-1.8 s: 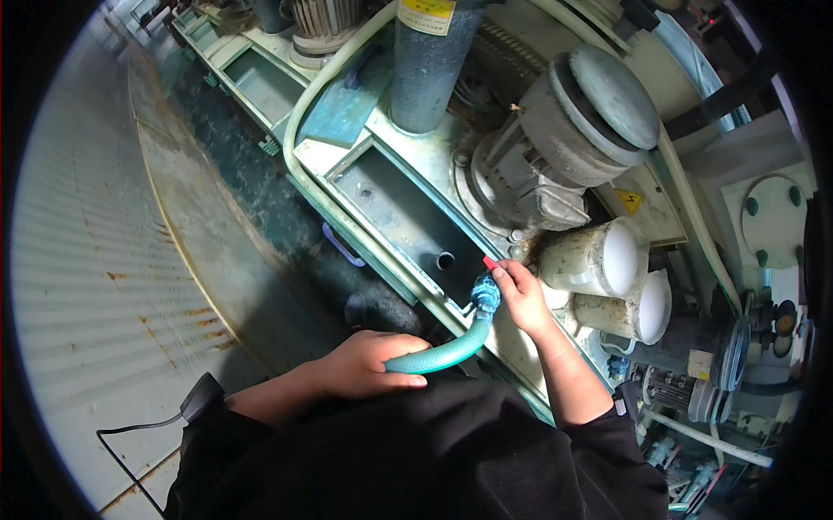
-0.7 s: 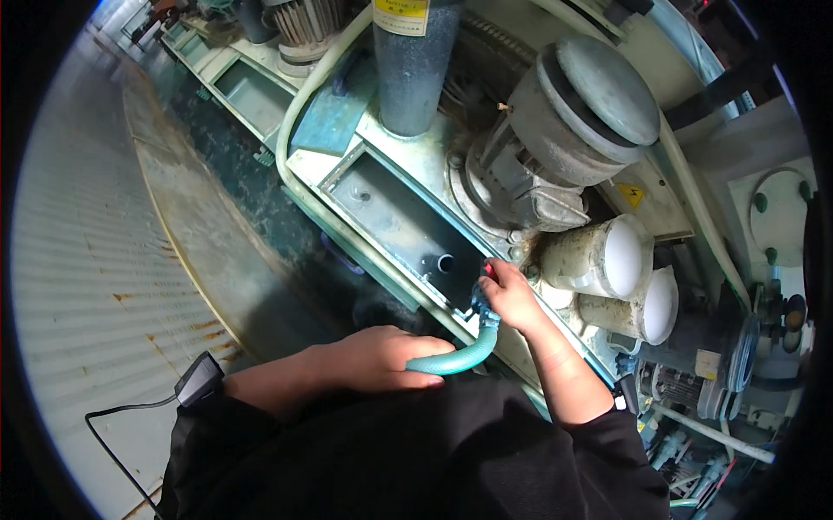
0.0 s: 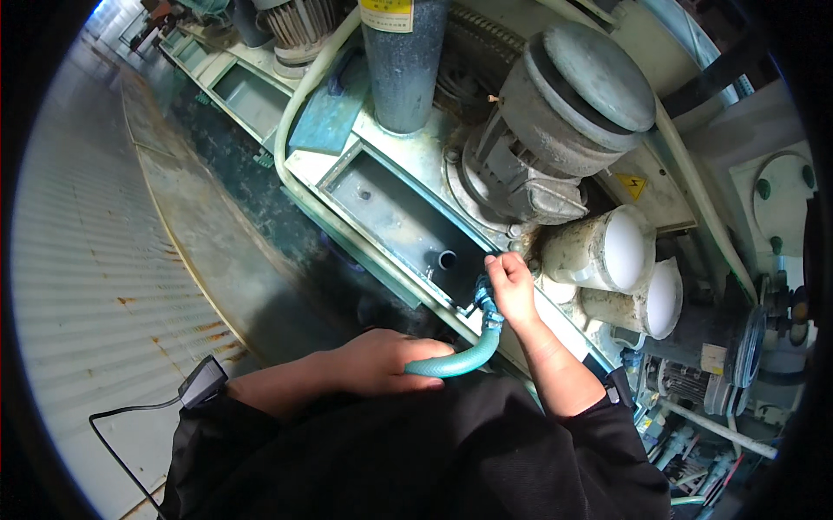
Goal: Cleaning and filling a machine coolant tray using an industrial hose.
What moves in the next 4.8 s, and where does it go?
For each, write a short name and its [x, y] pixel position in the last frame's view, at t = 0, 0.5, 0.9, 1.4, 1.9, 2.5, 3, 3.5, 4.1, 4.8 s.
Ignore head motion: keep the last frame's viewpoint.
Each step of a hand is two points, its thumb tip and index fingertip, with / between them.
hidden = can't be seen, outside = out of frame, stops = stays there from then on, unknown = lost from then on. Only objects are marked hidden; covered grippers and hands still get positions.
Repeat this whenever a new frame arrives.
green hose with red-handled valve nozzle: [485, 347] [482, 340] [473, 336] [465, 332] [472, 336] [476, 339] [477, 340] [473, 340] stops
left hand: [432, 387]/[449, 357] [431, 382]/[450, 351] [425, 385]/[440, 347] [421, 382]/[434, 345] [426, 378]/[436, 346] [425, 380]/[436, 350] [426, 380]/[440, 352] [425, 381]/[435, 353] stops
right hand: [486, 261]/[495, 276] [476, 253]/[484, 266] [460, 243]/[469, 255] [450, 242]/[458, 254] [476, 266]/[481, 267] [477, 261]/[490, 272] stops

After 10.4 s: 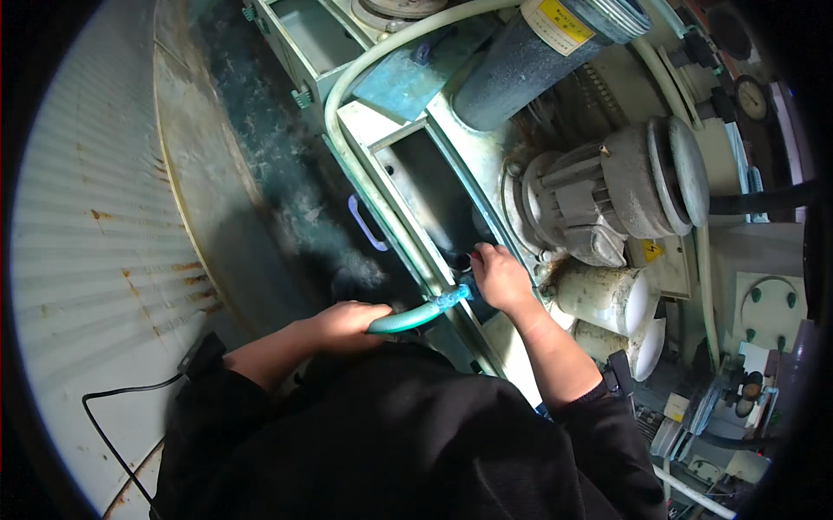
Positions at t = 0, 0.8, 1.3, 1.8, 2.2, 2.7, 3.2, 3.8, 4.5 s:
green hose with red-handled valve nozzle: [432, 309] [452, 332] [449, 330] [443, 322] [427, 306] [426, 314] [438, 332] [449, 332] [440, 331]
left hand: [386, 341]/[385, 327] [405, 365]/[417, 356] [416, 366]/[420, 348] [424, 357]/[422, 343] [409, 341]/[417, 316] [406, 352]/[415, 309] [414, 363]/[429, 324] [400, 349]/[431, 324] [410, 361]/[417, 340]
right hand: [474, 260]/[479, 253] [475, 280]/[482, 281] [475, 272]/[474, 268] [467, 270]/[465, 264] [456, 258]/[453, 251] [446, 260]/[446, 256] [464, 282]/[462, 272] [480, 293]/[478, 285] [476, 299]/[480, 283]

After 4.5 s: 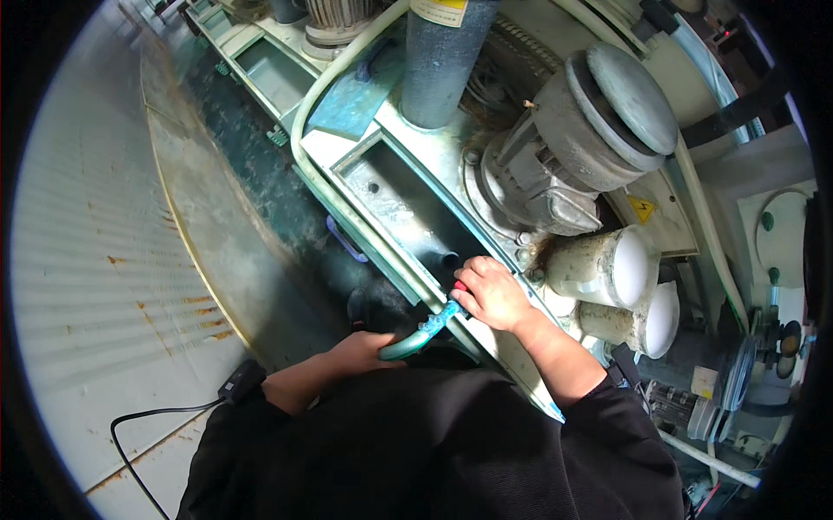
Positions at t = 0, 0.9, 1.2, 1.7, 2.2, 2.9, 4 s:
green hose with red-handled valve nozzle: [428, 331] [477, 338] [483, 348] [412, 369] [518, 473] [563, 483] [429, 352]
left hand: [403, 365]/[410, 343] [450, 393]/[459, 361] [454, 391]/[463, 356] [276, 449]/[338, 376] [429, 482]/[504, 460] [538, 501]/[566, 482] [259, 345]/[366, 302]
right hand: [459, 293]/[462, 278] [484, 280]/[473, 274] [478, 278]/[483, 278] [478, 258]/[490, 271] [589, 425]/[589, 427] [600, 448]/[597, 447] [533, 308]/[543, 302]

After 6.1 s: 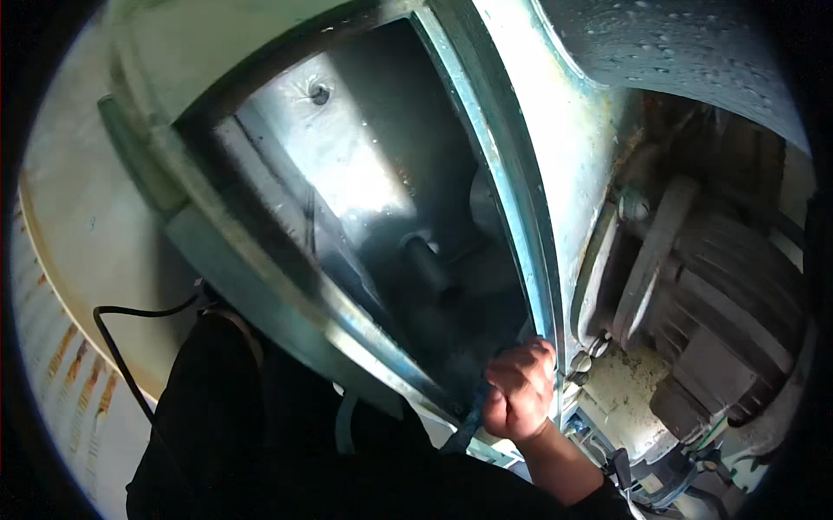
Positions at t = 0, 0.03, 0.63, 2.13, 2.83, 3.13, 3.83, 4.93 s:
green hose with red-handled valve nozzle: [461, 437] [461, 436] [461, 444] [470, 441] [426, 445] [424, 443] [483, 476] [434, 454]
left hand: [298, 227]/[297, 210] [298, 225]/[296, 209] [294, 220]/[291, 206] [296, 234]/[292, 225] [347, 433]/[367, 425] [355, 481]/[351, 453] outside/[408, 513] outside/[340, 482]
right hand: [490, 383]/[490, 375] [489, 382]/[490, 375] [490, 382]/[488, 378] [496, 384]/[491, 380] [481, 367]/[486, 360] [482, 349]/[486, 337] [522, 376]/[526, 367] [489, 359]/[504, 333]

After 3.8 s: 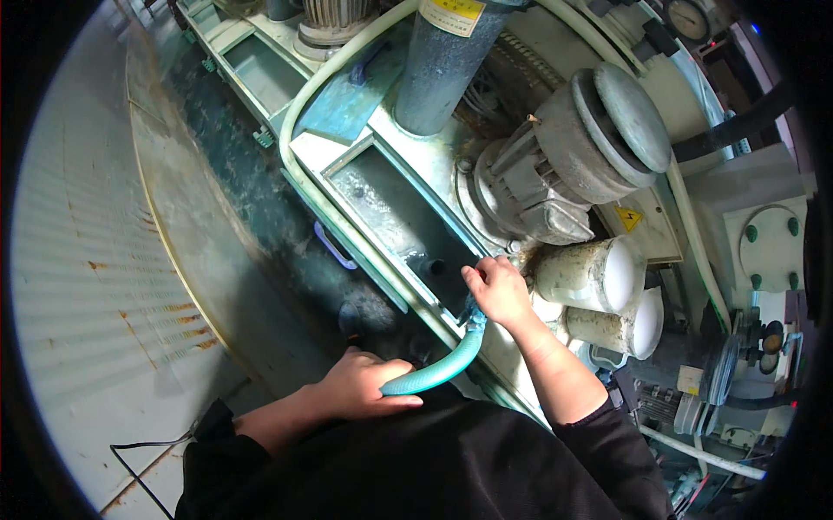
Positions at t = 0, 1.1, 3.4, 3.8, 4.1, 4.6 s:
green hose with red-handled valve nozzle: [466, 351] [426, 332] [439, 352] [437, 319] [437, 315] [436, 307]
crumpled clear plastic scrap: hidden hidden hidden [346, 189] [220, 217] hidden
left hand: [416, 404]/[409, 377] [369, 362]/[364, 348] [397, 370]/[413, 357] [405, 353]/[408, 336] [404, 346]/[411, 316] [409, 345]/[414, 321]
right hand: [467, 271]/[480, 279] [455, 278]/[463, 267] [361, 227]/[356, 225] [362, 192]/[361, 187] [241, 242]/[219, 214] [276, 217]/[240, 199]

